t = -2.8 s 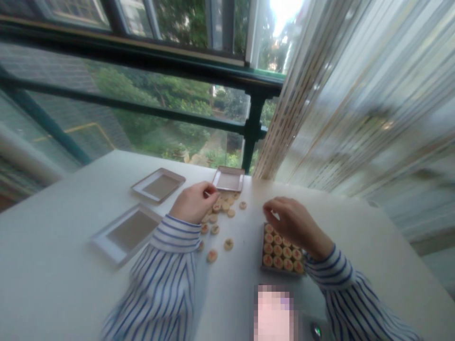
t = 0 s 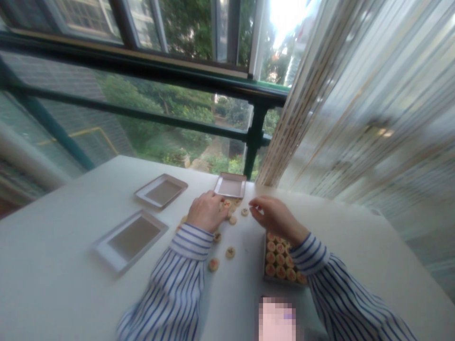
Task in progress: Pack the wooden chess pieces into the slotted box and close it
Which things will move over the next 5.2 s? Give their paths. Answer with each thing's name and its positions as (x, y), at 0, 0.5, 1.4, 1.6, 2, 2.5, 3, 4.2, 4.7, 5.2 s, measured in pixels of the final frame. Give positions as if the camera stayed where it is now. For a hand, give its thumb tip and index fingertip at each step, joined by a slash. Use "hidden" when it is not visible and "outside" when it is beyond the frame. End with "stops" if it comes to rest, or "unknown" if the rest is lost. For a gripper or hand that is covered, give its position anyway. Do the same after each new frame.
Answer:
round wooden chess piece with red character: (226, 207) (251, 213) (277, 224) (286, 222) (290, 222) (290, 223) (289, 225) (288, 222) (290, 224) (293, 232)
left hand: (227, 207)/(224, 202) (252, 215)/(249, 211) (279, 229)/(276, 222) (287, 228)/(283, 220) (291, 226)/(286, 220) (288, 228)/(287, 221) (288, 222)/(289, 225) (287, 219)/(286, 222) (288, 222)/(286, 224) (279, 220)/(276, 218)
right hand: (253, 210)/(250, 208) (272, 215)/(268, 212) (296, 224)/(290, 220) (300, 223)/(293, 219) (297, 223)/(291, 224) (297, 225)/(290, 225) (296, 226)/(288, 223) (292, 229)/(287, 222) (293, 230)/(289, 226) (296, 237)/(291, 235)

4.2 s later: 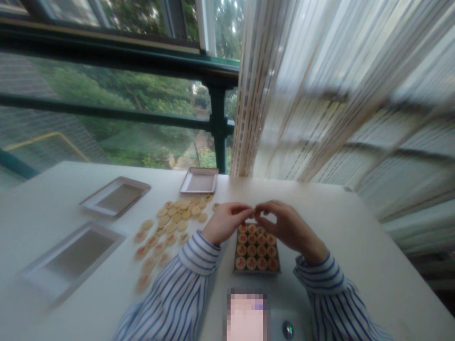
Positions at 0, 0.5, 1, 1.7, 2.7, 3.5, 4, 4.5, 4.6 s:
round wooden chess piece with red character: (256, 213) (258, 215) (263, 223) (264, 228) stops
left hand: (254, 211)/(256, 214) (255, 213)/(256, 215) (248, 212)/(247, 210) (246, 215)/(245, 213) stops
right hand: (258, 220)/(255, 214) (261, 221)/(257, 218) (266, 227)/(261, 225) (267, 231)/(267, 232) (266, 233)/(266, 232) (267, 230)/(265, 232) (267, 231)/(262, 231) stops

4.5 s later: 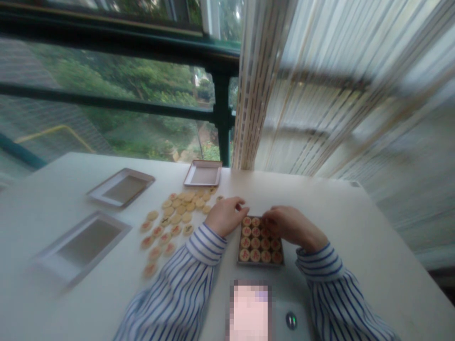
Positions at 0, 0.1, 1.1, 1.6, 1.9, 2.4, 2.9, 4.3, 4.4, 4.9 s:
left hand: (248, 208)/(245, 205) (248, 208)/(245, 205) (248, 208)/(245, 205) (248, 208)/(245, 205) (246, 207)/(245, 205) (243, 214)/(244, 215) (243, 216)/(245, 219) (231, 233)/(231, 236) (229, 241)/(230, 244) (217, 274)/(220, 276)
right hand: (270, 226)/(265, 225) (270, 226)/(265, 225) (270, 226)/(265, 226) (271, 223)/(265, 221) (279, 213)/(272, 211) (282, 218)/(280, 224) (282, 219)/(281, 226) (260, 266)/(265, 263) (257, 286)/(261, 276) (250, 309)/(253, 298)

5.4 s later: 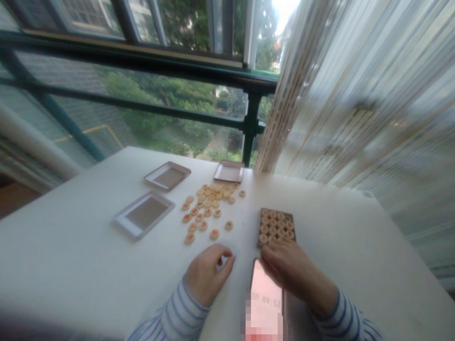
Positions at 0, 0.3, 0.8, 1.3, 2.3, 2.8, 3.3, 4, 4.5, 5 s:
left hand: (232, 258)/(231, 260) (222, 258)/(220, 261) (198, 251)/(197, 250) (184, 247)/(181, 244) (194, 212)/(193, 206) stops
right hand: (263, 262)/(267, 264) (258, 261)/(260, 263) (250, 264)/(250, 264) (240, 257)/(242, 258) (219, 229)/(217, 222) (213, 222)/(212, 217) stops

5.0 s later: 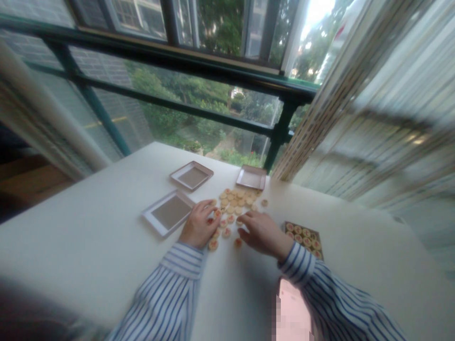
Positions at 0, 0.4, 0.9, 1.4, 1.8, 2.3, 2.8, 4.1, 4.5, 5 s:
round wooden chess piece with red character: (217, 214) (219, 214) (222, 216) (224, 217) (228, 218) (235, 219) (244, 223) (269, 224) (281, 223) (293, 220)
left hand: (220, 217)/(219, 211) (220, 216)/(220, 211) (223, 220)/(222, 213) (225, 220)/(225, 214) (228, 221)/(229, 214) (236, 224)/(236, 217) (244, 226)/(246, 219) (269, 229)/(271, 221) (280, 227)/(283, 220) (292, 225)/(294, 218)
right hand: (241, 231)/(238, 224) (243, 231)/(240, 223) (247, 232)/(244, 221) (253, 232)/(249, 221) (258, 234)/(254, 222) (264, 236)/(260, 223) (274, 236)/(269, 224) (303, 232)/(297, 219) (316, 226)/(310, 214) (321, 224)/(315, 217)

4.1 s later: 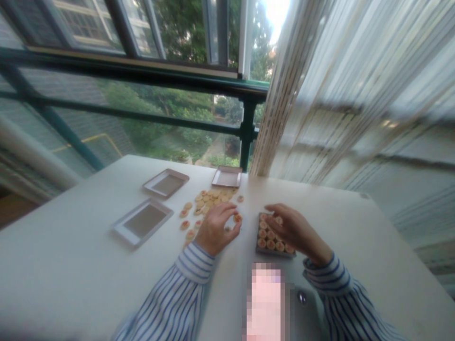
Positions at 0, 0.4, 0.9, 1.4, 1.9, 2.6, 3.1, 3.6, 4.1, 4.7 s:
round wooden chess piece with red character: (237, 218) (248, 215) (259, 211) (272, 206) stops
left hand: (238, 223)/(240, 215) (248, 219)/(250, 212) (259, 215)/(260, 209) (272, 211)/(275, 204) (274, 210)/(276, 204) (275, 210)/(276, 201) (275, 206)/(276, 207) (273, 205)/(273, 202) (274, 203)/(275, 201) (273, 204)/(273, 205)
right hand: (269, 220)/(264, 209) (279, 212)/(276, 202) (284, 209)/(280, 205) (285, 209)/(280, 207) (281, 208)/(277, 206) stops

